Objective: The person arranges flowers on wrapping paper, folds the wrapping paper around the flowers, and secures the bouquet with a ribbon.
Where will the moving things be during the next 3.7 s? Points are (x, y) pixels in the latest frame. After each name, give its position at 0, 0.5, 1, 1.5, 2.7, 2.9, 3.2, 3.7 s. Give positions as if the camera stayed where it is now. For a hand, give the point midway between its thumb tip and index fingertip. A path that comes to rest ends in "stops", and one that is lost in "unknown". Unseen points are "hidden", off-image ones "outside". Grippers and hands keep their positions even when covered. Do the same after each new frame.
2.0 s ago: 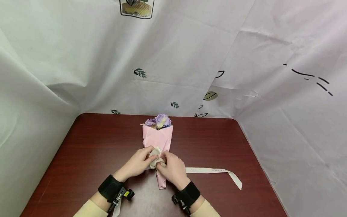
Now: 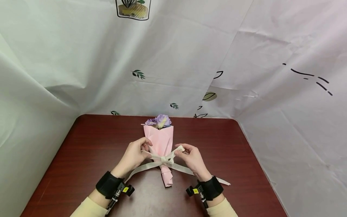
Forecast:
left hand: (150, 152) (147, 156) (145, 156) (143, 158) (133, 161) (131, 161) (128, 163) unknown
right hand: (176, 152) (177, 153) (179, 153) (187, 148) (197, 153) stops

